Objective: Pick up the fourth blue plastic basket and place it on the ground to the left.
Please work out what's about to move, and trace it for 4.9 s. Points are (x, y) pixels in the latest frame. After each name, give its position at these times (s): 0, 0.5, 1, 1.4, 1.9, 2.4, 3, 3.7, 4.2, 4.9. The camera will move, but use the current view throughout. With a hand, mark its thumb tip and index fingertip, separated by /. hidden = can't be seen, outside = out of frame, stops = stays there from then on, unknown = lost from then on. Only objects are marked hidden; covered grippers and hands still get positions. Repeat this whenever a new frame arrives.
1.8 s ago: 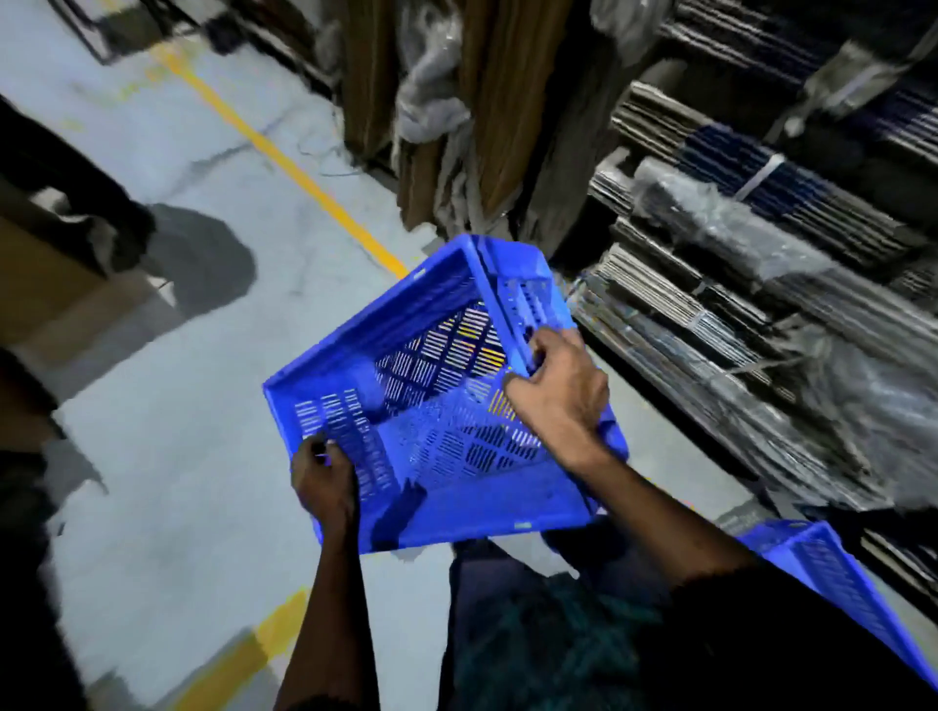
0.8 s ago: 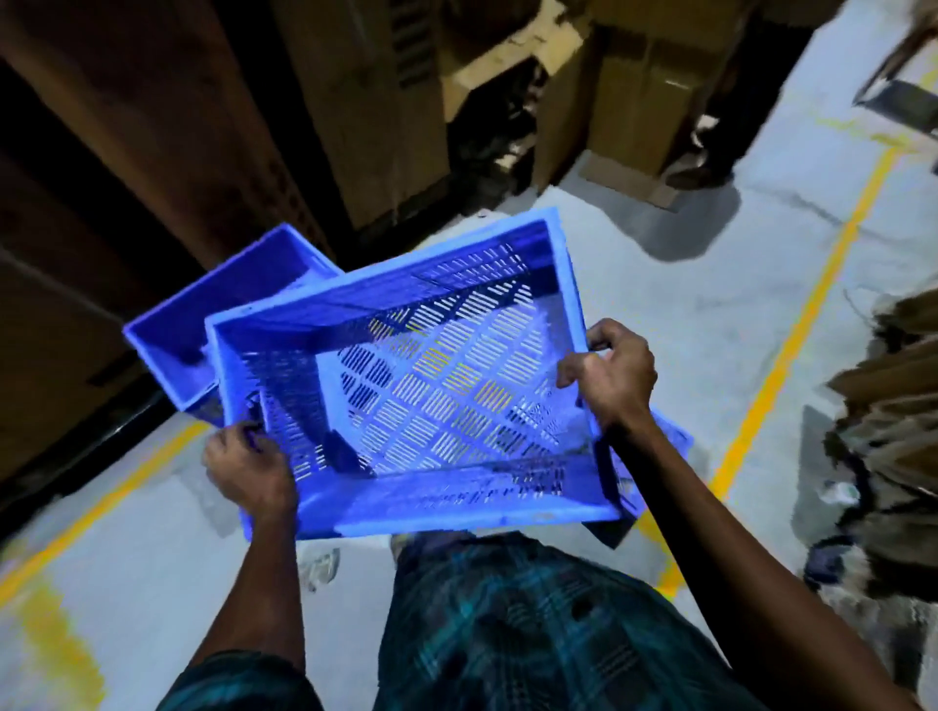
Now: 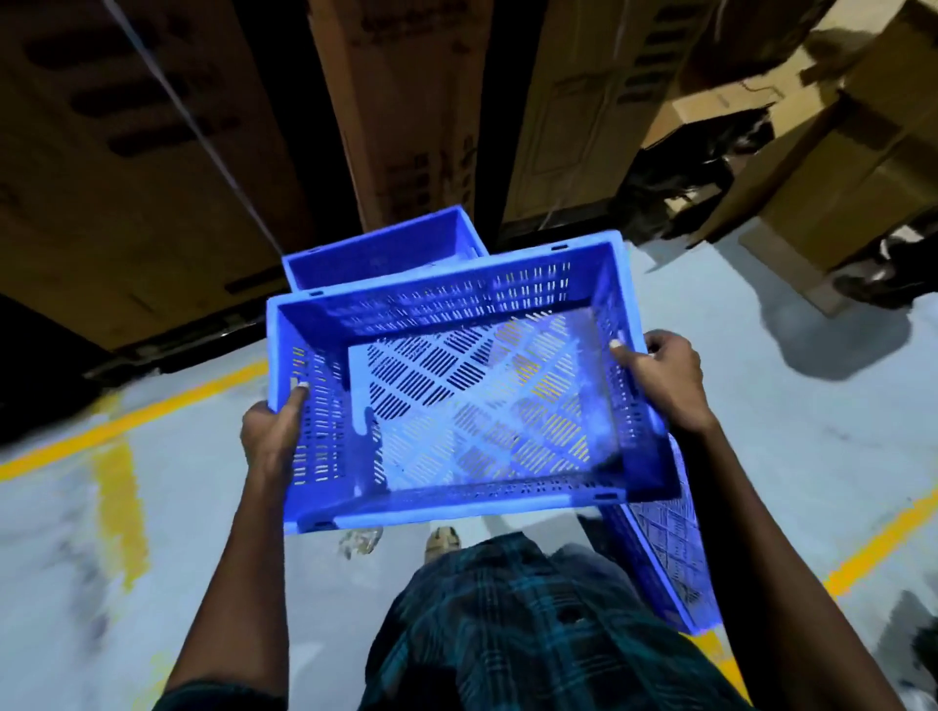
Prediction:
blue plastic basket with lattice bottom: (466, 388) (486, 373) (538, 328) (492, 293) (393, 219) (382, 175) (380, 170) (369, 184) (365, 187) (639, 273)
left hand: (303, 383)/(300, 407) (303, 386)/(310, 426) (340, 383)/(357, 423) (303, 330)/(317, 369) (267, 251)/(266, 277) (296, 241)/(280, 254) (300, 257)/(275, 254) (325, 283)/(288, 267) (379, 306)/(377, 283) (657, 407)/(662, 401)
right hand: (615, 346)/(633, 363) (599, 327)/(615, 350) (621, 254)/(625, 288) (577, 249)/(582, 250) (506, 201)/(508, 212) (484, 187)/(483, 187) (480, 187)/(474, 180) (493, 244)/(517, 229) (514, 326)/(530, 320) (722, 502)/(724, 497)

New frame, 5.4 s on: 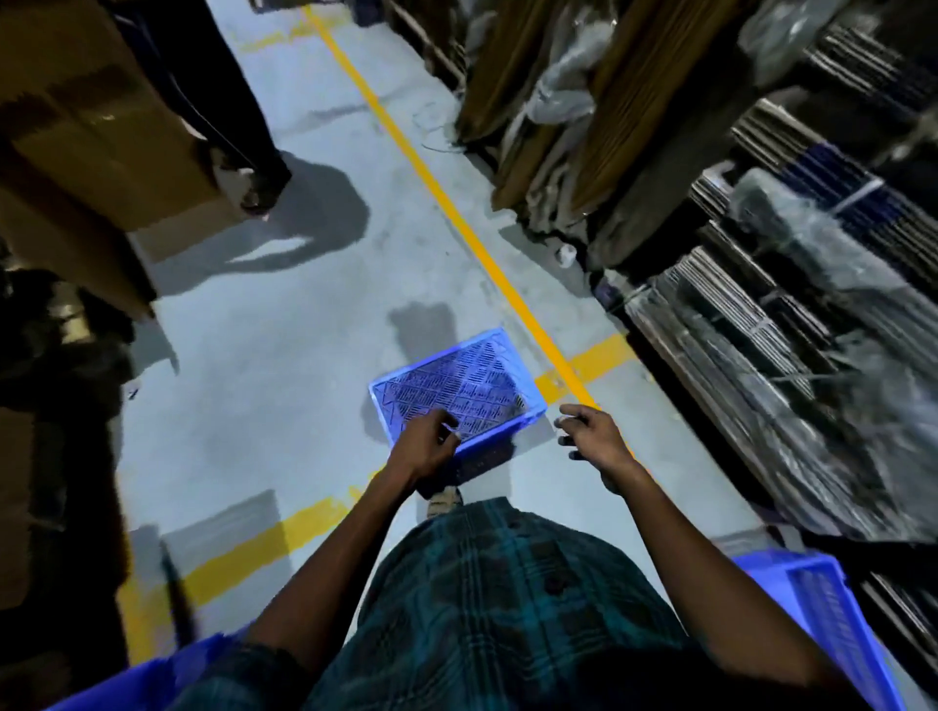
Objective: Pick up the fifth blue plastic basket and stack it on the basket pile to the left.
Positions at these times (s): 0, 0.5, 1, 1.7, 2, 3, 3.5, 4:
blue lattice basket with white-scuffed corner: (457, 400) (457, 400) (457, 400) (456, 395) (454, 400) (470, 425) (467, 426) (475, 437)
left hand: (458, 436)/(454, 432) (447, 420)/(441, 425) (446, 435)/(437, 435) (424, 449)/(407, 470) (411, 444)/(398, 462) (400, 424)/(379, 436) (400, 459)/(394, 477) (396, 452)/(388, 464)
right hand: (562, 424)/(557, 415) (520, 399)/(514, 396) (496, 407)/(502, 407) (527, 401)/(546, 400) (526, 402)/(540, 409) (535, 394)/(544, 386) unknown

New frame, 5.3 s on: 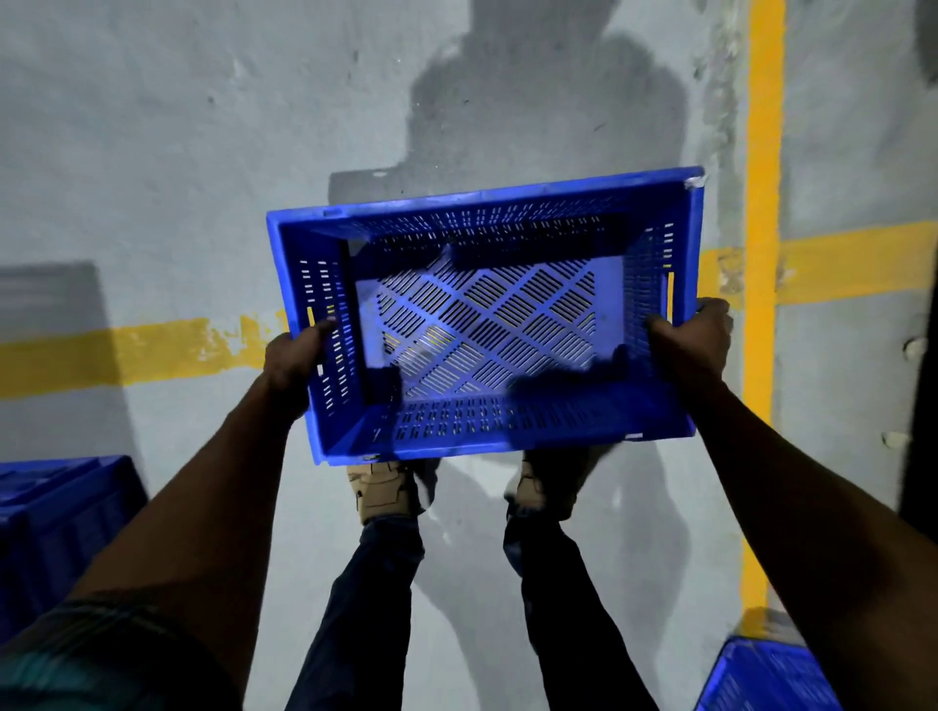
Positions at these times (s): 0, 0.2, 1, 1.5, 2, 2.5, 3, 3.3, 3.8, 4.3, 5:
blue lattice basket with white-scuffed corner: (488, 318) (485, 338) hidden hidden hidden hidden hidden hidden hidden hidden hidden
left hand: (334, 322)/(328, 335) (311, 323)/(306, 349) unknown
right hand: (652, 314)/(689, 314) (666, 318)/(676, 329) unknown

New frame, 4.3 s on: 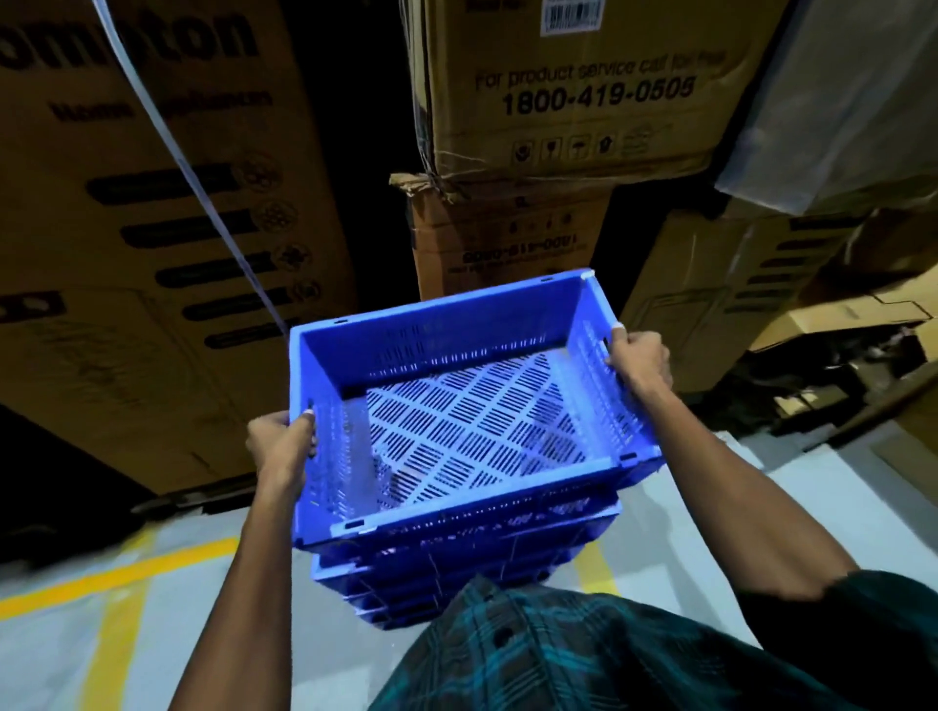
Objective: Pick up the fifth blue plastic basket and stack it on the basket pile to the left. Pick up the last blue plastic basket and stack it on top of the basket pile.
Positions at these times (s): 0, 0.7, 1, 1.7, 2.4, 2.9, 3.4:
blue lattice basket with white-scuffed corner: (466, 418) (461, 426) (450, 423) (442, 416) (458, 427) (507, 439) (542, 534)
left hand: (310, 417)/(316, 428) (293, 421)/(299, 433) (277, 413)/(279, 434) (285, 412)/(288, 417) (329, 452)/(294, 428) (468, 536)/(420, 511) outside
right hand: (617, 325)/(611, 351) (604, 347)/(598, 378) (588, 348)/(584, 375) (595, 342)/(594, 376) (591, 367)/(611, 349) (558, 432)/(551, 405) outside

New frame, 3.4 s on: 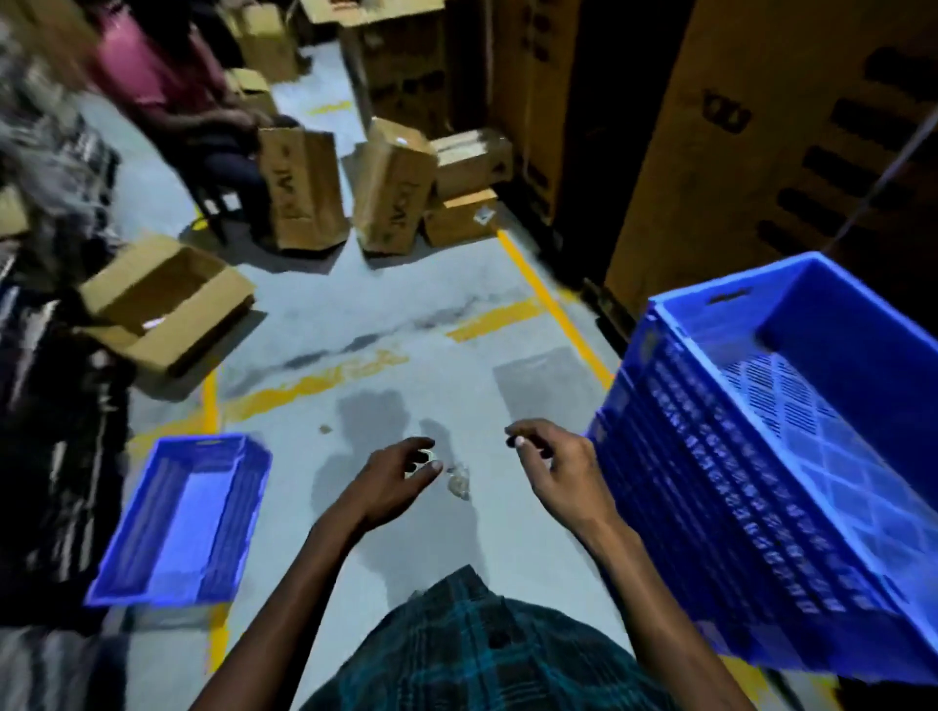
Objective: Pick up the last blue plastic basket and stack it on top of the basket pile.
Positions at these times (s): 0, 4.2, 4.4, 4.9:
blue plastic basket with solid bottom: (183, 520) (120, 427) (78, 409) (49, 446)
left hand: (440, 463)/(436, 441) (65, 486)/(67, 498) (13, 462)/(19, 471) (23, 451)/(32, 461)
right hand: (524, 439)/(509, 431) (261, 391)/(267, 409) (256, 387)/(267, 414) (278, 474)/(251, 509)

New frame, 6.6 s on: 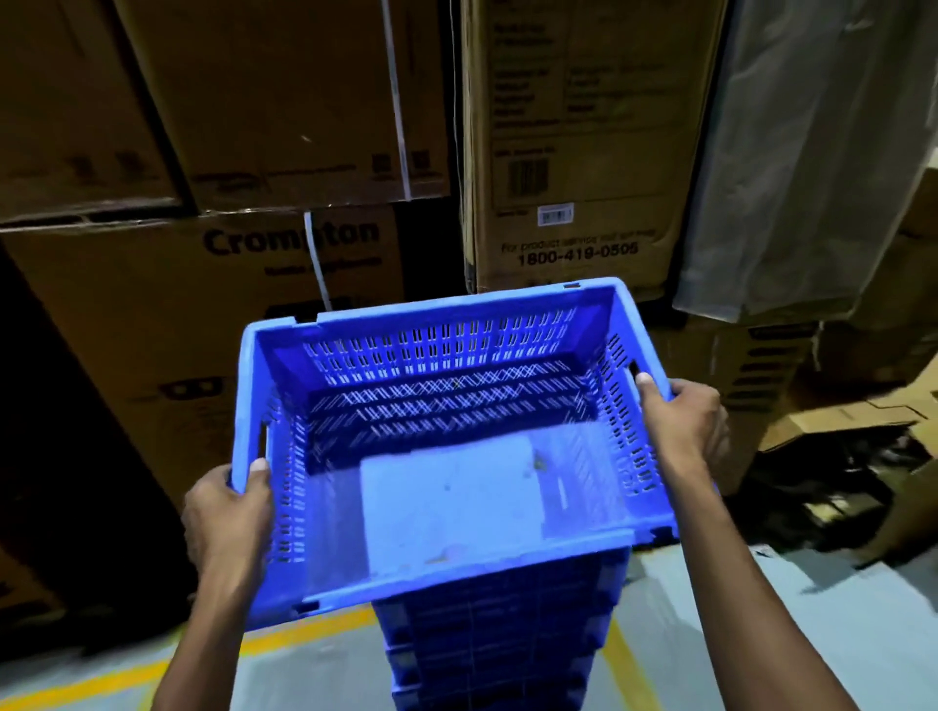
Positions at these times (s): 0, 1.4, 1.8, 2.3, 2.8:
blue plastic basket with solid bottom: (447, 454) (484, 403) (472, 404) stops
left hand: (256, 458)/(261, 480) (351, 378)/(344, 395) (334, 376)/(323, 394) (348, 375)/(335, 388) (352, 380)/(330, 394)
right hand: (650, 370)/(660, 382) (603, 339)/(620, 348) (579, 351)/(607, 355) (608, 352)/(619, 350) (609, 354)/(622, 351)

